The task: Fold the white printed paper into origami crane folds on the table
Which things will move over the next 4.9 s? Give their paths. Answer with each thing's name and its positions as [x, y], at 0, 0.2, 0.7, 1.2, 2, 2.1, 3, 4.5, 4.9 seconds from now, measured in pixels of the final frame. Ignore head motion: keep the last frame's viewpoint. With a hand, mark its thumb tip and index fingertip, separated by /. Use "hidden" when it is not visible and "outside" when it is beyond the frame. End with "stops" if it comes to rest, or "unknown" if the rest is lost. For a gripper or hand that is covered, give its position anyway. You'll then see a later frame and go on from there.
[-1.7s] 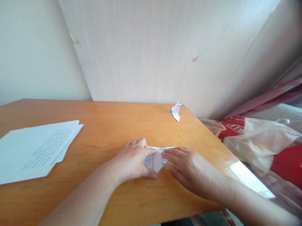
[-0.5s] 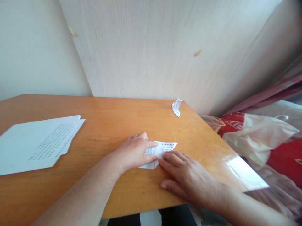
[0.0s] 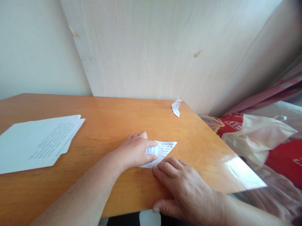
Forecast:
left hand: [156, 158]/[158, 146] [157, 159]/[159, 147] [158, 160]/[158, 147] [155, 160]/[158, 145] [155, 160]/[158, 145] [156, 161]/[158, 146] [155, 160]/[158, 145] [150, 152]/[159, 147] [151, 152]/[159, 147]
right hand: [155, 214]/[154, 178] [156, 217]/[150, 172] [160, 186]/[158, 162] [173, 166]/[173, 157] [173, 160]/[173, 151] [170, 165]/[170, 157] [180, 151]/[177, 147] [175, 151]/[171, 140] [175, 150]/[172, 144]

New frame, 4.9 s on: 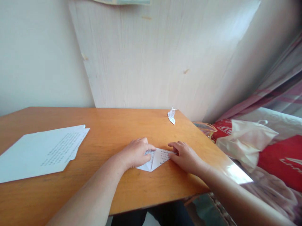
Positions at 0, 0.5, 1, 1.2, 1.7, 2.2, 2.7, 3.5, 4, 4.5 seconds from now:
folded white printed paper: [155, 159] [158, 158] [159, 153] [159, 144] [156, 144] [161, 155] [160, 156] [157, 148] stops
left hand: [151, 155]/[158, 151] [154, 159]/[159, 152] [160, 162]/[158, 154] [158, 147]/[158, 149] [153, 134]/[151, 132] [147, 151]/[151, 147] [147, 152]/[151, 151] [146, 154]/[153, 151] [149, 151]/[152, 151] [148, 154]/[153, 150]
right hand: [173, 153]/[169, 148] [173, 160]/[171, 154] [171, 157]/[173, 161] [172, 147]/[171, 144] [164, 142]/[165, 131] [166, 148]/[164, 139] [176, 165]/[166, 157] [167, 150]/[169, 153] [167, 151]/[167, 146] [167, 151]/[167, 149]

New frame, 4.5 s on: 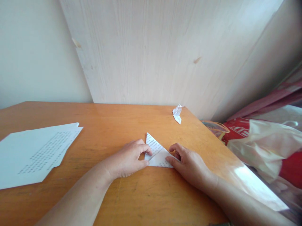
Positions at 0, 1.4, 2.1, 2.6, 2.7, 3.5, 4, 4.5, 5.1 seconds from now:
left hand: [147, 162]/[153, 157] [151, 163]/[157, 159] [150, 160]/[157, 159] [153, 161]/[155, 157] [152, 161]/[155, 156] [151, 161]/[154, 157] [151, 161]/[154, 157] [150, 161]/[156, 157] [148, 164]/[156, 158]
right hand: [170, 158]/[170, 155] [171, 158]/[166, 153] [157, 185]/[157, 175] [157, 188]/[156, 173] [157, 188]/[156, 172] [180, 185]/[176, 171] [192, 169]/[188, 172] [172, 165]/[171, 164] [163, 165]/[164, 166]

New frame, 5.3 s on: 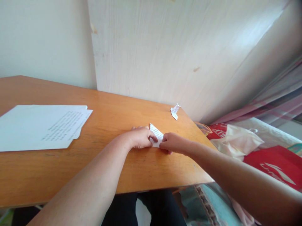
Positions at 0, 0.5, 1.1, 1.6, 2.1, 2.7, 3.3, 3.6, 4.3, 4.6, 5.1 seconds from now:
folded white printed paper: [158, 137] [157, 136] [158, 137] [161, 139] [161, 140] [158, 139] [162, 140] [171, 147] [170, 178] [173, 172] [174, 167]
left hand: [150, 145]/[158, 142] [151, 145]/[157, 144] [154, 145]/[155, 142] [152, 144]/[154, 142] [151, 144]/[152, 141] [150, 144]/[150, 137] [154, 148]/[154, 144] [158, 149]/[156, 148] [156, 174]/[153, 170] [160, 176]/[155, 172] [160, 175]/[158, 170]
right hand: [162, 148]/[164, 150] [153, 146]/[160, 150] [159, 149]/[163, 151] [170, 150]/[174, 149] [181, 150]/[183, 150] [165, 140]/[166, 138] [170, 143]/[172, 143] [182, 154]/[183, 156] [205, 203]/[189, 201] [191, 184]/[190, 195] [191, 174]/[188, 183]

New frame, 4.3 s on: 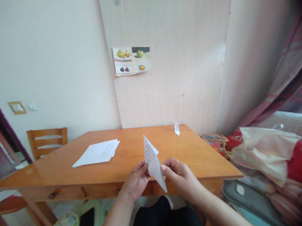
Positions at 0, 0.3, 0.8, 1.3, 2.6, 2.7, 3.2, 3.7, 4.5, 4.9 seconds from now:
folded white printed paper: [154, 163] [158, 162] [161, 161] [161, 160] [167, 161] [167, 161] [158, 153] [159, 154] stops
left hand: [149, 165]/[149, 164] [151, 165]/[150, 165] [152, 165]/[152, 164] [150, 163]/[150, 161] [155, 169]/[153, 157] [156, 169]/[156, 160] [152, 162]/[153, 163] [155, 163]/[154, 163] [154, 163]/[153, 164] [152, 162]/[152, 161]
right hand: [162, 166]/[162, 173] [166, 166]/[168, 175] [170, 164]/[172, 172] [169, 166]/[169, 173] [175, 161]/[177, 169] [175, 161]/[176, 169] [178, 156]/[178, 154] [175, 159]/[177, 168] [174, 163]/[171, 161] [173, 166]/[175, 170]

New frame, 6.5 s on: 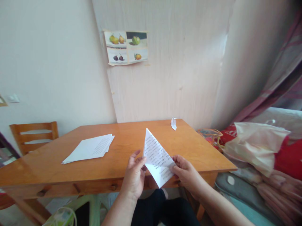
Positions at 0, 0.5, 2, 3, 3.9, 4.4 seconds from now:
folded white printed paper: [158, 160] [157, 160] [161, 169] [166, 166] [167, 166] [168, 161]
left hand: [145, 157]/[140, 151] [146, 157]/[140, 154] [151, 162]/[148, 159] [152, 161]/[153, 157] [152, 164]/[155, 158] [156, 164]/[159, 161]
right hand: [171, 169]/[168, 165] [170, 169]/[169, 168] [173, 168]/[167, 161] [175, 162]/[173, 157] stops

